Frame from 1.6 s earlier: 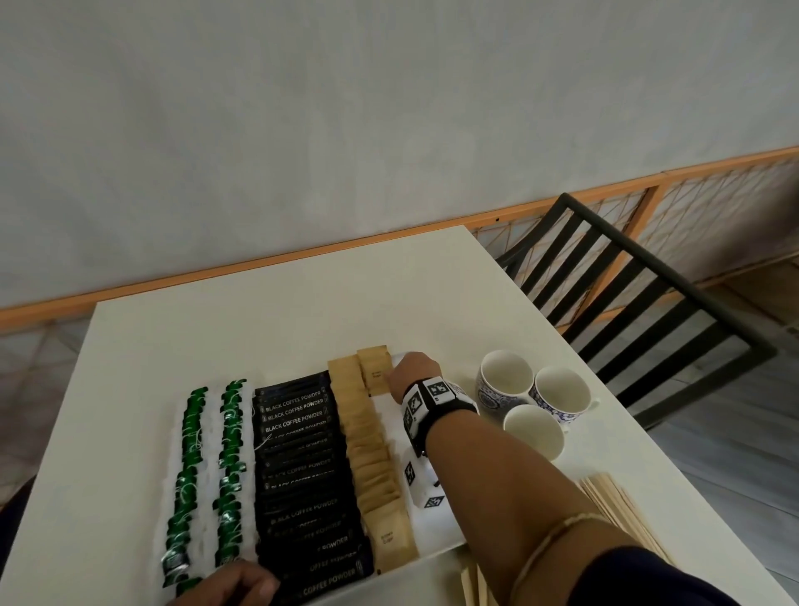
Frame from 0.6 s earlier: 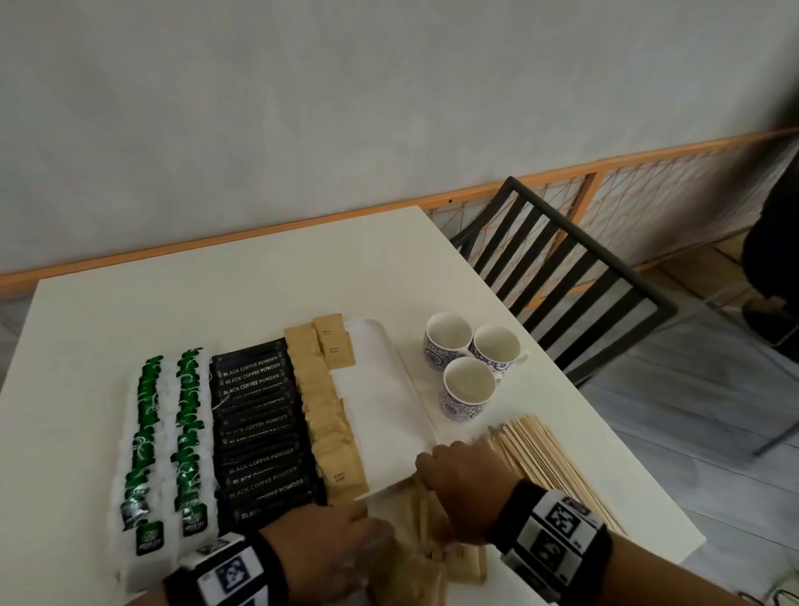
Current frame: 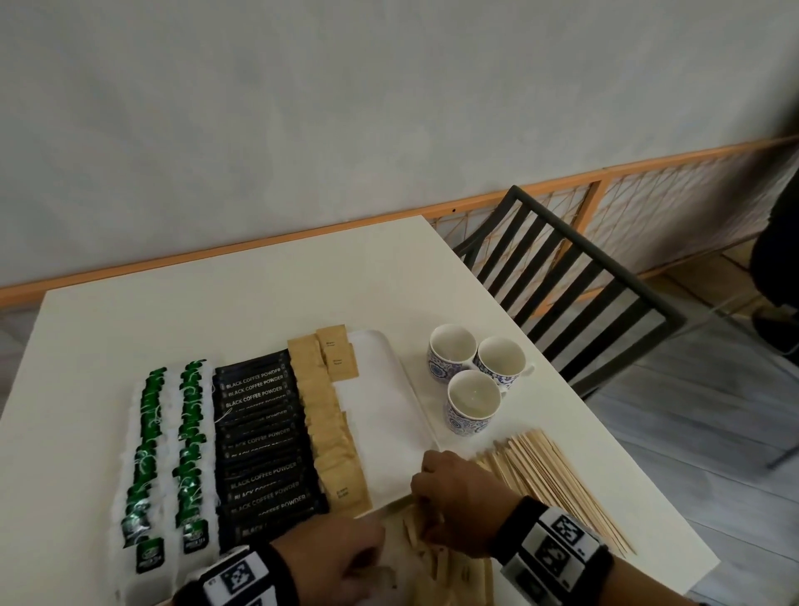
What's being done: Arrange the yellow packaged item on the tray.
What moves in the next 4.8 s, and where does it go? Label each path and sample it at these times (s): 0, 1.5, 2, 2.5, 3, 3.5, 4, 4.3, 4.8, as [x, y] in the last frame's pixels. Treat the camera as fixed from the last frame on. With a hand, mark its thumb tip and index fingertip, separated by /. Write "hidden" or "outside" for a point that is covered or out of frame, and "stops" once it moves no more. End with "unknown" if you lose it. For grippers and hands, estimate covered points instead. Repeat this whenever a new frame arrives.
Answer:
yellow-brown sugar packet: hidden [350, 366] [342, 365] [339, 361] [338, 352] stops
yellow-brown sugar packet: hidden [273, 424] [266, 430] [270, 421] [279, 415] [333, 381] [345, 378] [345, 378] [343, 369]
left hand: [385, 575]/[377, 550] [264, 430]/[280, 424] [260, 435]/[275, 425] [264, 426]/[276, 413] [279, 419]/[269, 384] [281, 417]/[277, 374] [271, 429]/[269, 391] [276, 444]/[277, 415] [318, 528]/[326, 528]
right hand: [419, 526]/[414, 495] [348, 363]/[364, 373] [341, 373]/[356, 348] [344, 363]/[354, 355] [288, 380]/[295, 378] [337, 380]/[358, 384] [342, 376]/[363, 375] [345, 373]/[366, 360] [434, 494]/[432, 474]

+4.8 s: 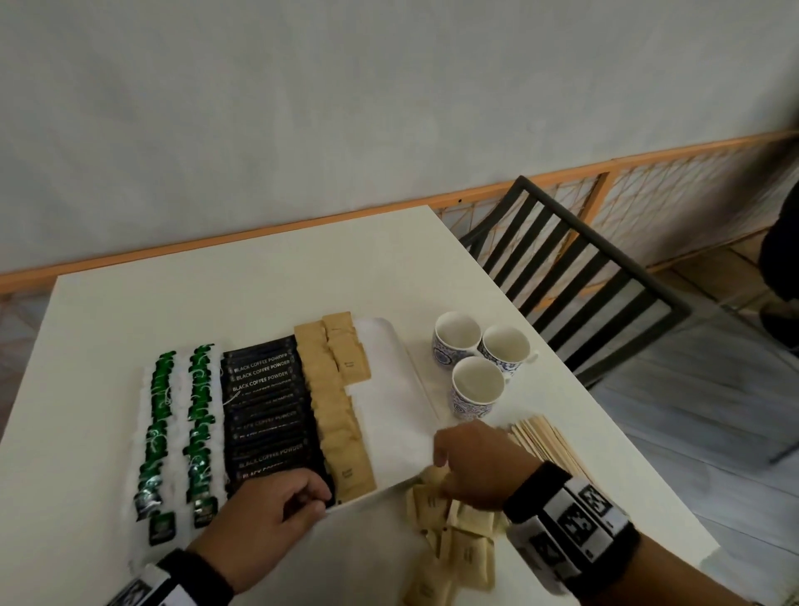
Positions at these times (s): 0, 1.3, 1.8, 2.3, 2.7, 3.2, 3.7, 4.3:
yellow-brown sugar packet: hidden [429, 445] [373, 441] [369, 371] [354, 372] hidden hidden hidden
yellow-brown sugar packet: hidden hidden [342, 421] [305, 416] [289, 406] [301, 403] [359, 368] [357, 380]
left hand: [324, 504]/[332, 504] [421, 526]/[420, 502] [367, 439]/[354, 452] [300, 417]/[316, 402] [292, 417]/[275, 372] [303, 422]/[290, 379] [303, 419]/[311, 423] [294, 433]/[302, 431]
right hand: [437, 475]/[435, 456] [438, 469]/[438, 431] [376, 421]/[377, 422] [370, 368]/[384, 377] [354, 369]/[376, 367] [306, 387]/[319, 395] [363, 369]/[380, 377] [363, 382]/[377, 371]

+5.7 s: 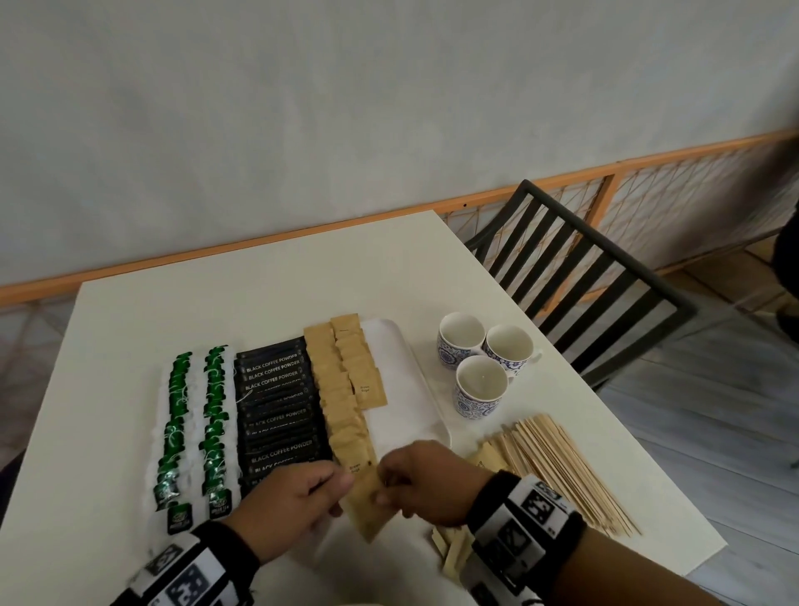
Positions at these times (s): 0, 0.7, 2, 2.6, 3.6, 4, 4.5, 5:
yellow-brown sugar packet: [367, 502] [346, 441] [368, 395] stops
yellow-brown sugar packet: hidden hidden hidden hidden hidden [458, 496] [364, 475] [351, 436]
yellow-brown sugar packet: hidden hidden hidden hidden hidden [411, 472] [336, 481] [319, 479]
left hand: [351, 476]/[351, 505] [327, 427]/[329, 451] [322, 458]/[327, 470] [319, 464]/[325, 477] [459, 501]/[449, 464] [411, 460]/[399, 472] [350, 455]/[345, 466] [338, 462]/[325, 481]
right hand: [376, 494]/[380, 490] [345, 465]/[353, 463] [379, 389]/[376, 363] [389, 385]/[391, 359] [470, 548]/[480, 540] [469, 509]/[478, 528] [373, 458]/[366, 478] [344, 442]/[347, 437]

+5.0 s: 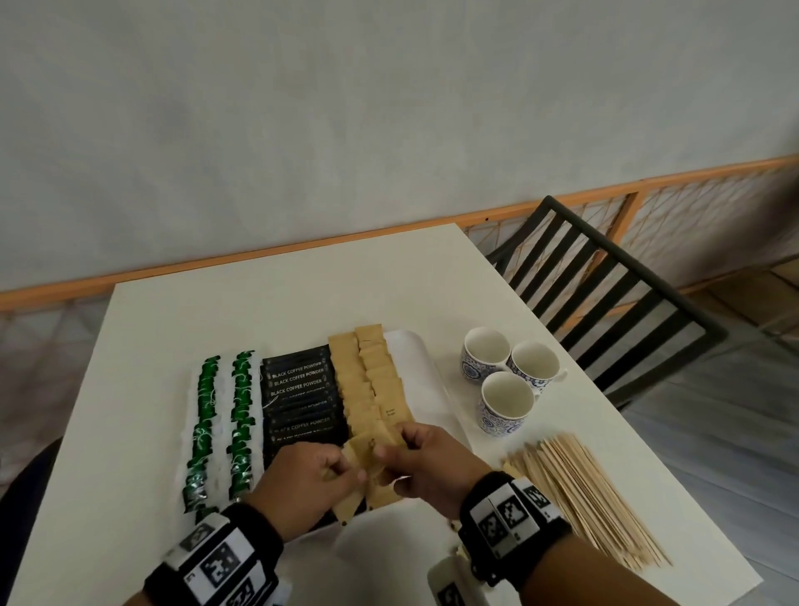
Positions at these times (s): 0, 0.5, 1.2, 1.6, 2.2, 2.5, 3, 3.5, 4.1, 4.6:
yellow-brown sugar packet: [380, 449] [401, 422] [400, 414] [399, 409] [399, 409] [399, 409] [399, 409] [399, 409] [399, 409] hidden
yellow-brown sugar packet: [348, 490] [341, 454] [351, 450] [391, 449] [405, 423] [417, 434] [421, 429] stops
yellow-brown sugar packet: hidden hidden hidden hidden hidden hidden hidden [408, 520] [398, 479] [418, 457]
left hand: [365, 474]/[352, 492] [336, 464]/[349, 432] [339, 465]/[345, 432] [363, 488]/[360, 435] [343, 478]/[349, 457] [343, 481]/[349, 465] [362, 496]/[374, 479] [393, 491]/[376, 505] [381, 466]/[368, 491] [371, 473]/[367, 494]
right hand: [372, 454]/[374, 448] [416, 412]/[407, 404] [370, 431]/[379, 426] [390, 453]/[407, 455] [410, 418]/[422, 410] [416, 433]/[421, 423] [479, 555]/[462, 515] [418, 503]/[409, 492] [396, 473]/[409, 474] [413, 454]/[428, 422]

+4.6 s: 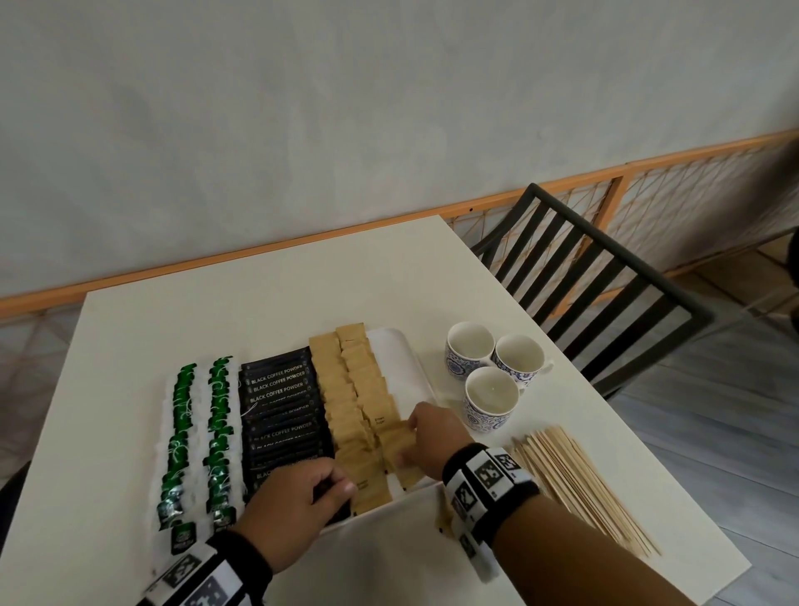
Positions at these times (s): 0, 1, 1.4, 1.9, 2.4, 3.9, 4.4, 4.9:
yellow-brown sugar packet: [403, 459] [397, 451] [397, 449] [397, 446] [398, 447] hidden [392, 430] [392, 430]
left hand: [351, 480]/[348, 502] [359, 499]/[363, 498] [363, 495]/[365, 496] [384, 397]/[383, 398] [385, 406]/[381, 405] [395, 501]/[407, 473] [461, 512]/[445, 500] [435, 560]/[430, 545]
right hand: [398, 455]/[413, 422] [385, 441]/[399, 446] [394, 432]/[402, 444] [413, 431]/[415, 431] [413, 436]/[413, 432] [486, 488]/[491, 469] [471, 485]/[481, 470] [442, 442]/[427, 429]

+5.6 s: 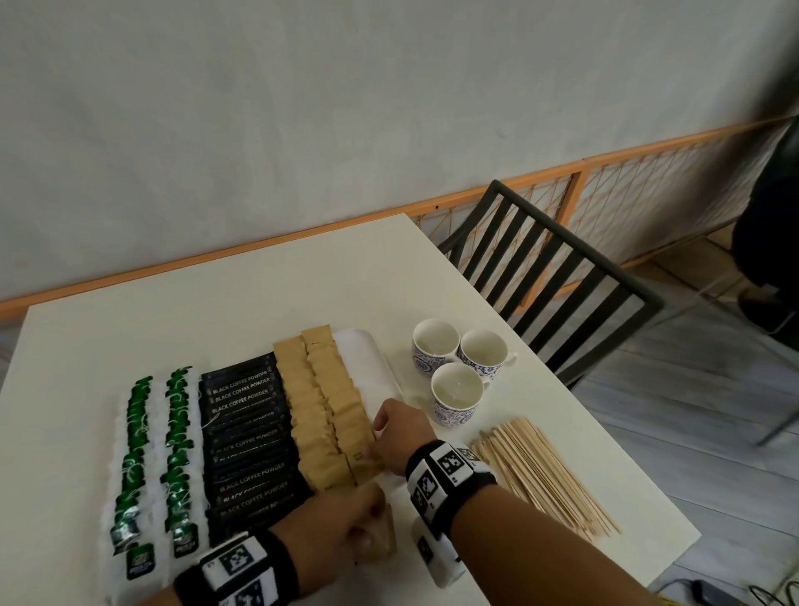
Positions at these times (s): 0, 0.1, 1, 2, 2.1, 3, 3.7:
yellow-brown sugar packet: [375, 535] [360, 506] [367, 461] [367, 453] stops
yellow-brown sugar packet: hidden hidden hidden hidden hidden [437, 491] [340, 494]
yellow-brown sugar packet: hidden hidden hidden hidden hidden [463, 495] [432, 488]
left hand: [370, 528]/[389, 518] [356, 508]/[358, 485] [319, 461]/[322, 449] [447, 471]/[462, 451] [463, 463]/[466, 442] [438, 480]/[440, 479] [313, 487]/[336, 506]
right hand: [367, 443]/[376, 429] [367, 431]/[373, 424] [372, 454]/[393, 458] [478, 497]/[488, 481] [470, 494]/[488, 482] [450, 507]/[475, 467] [430, 493]/[443, 496]

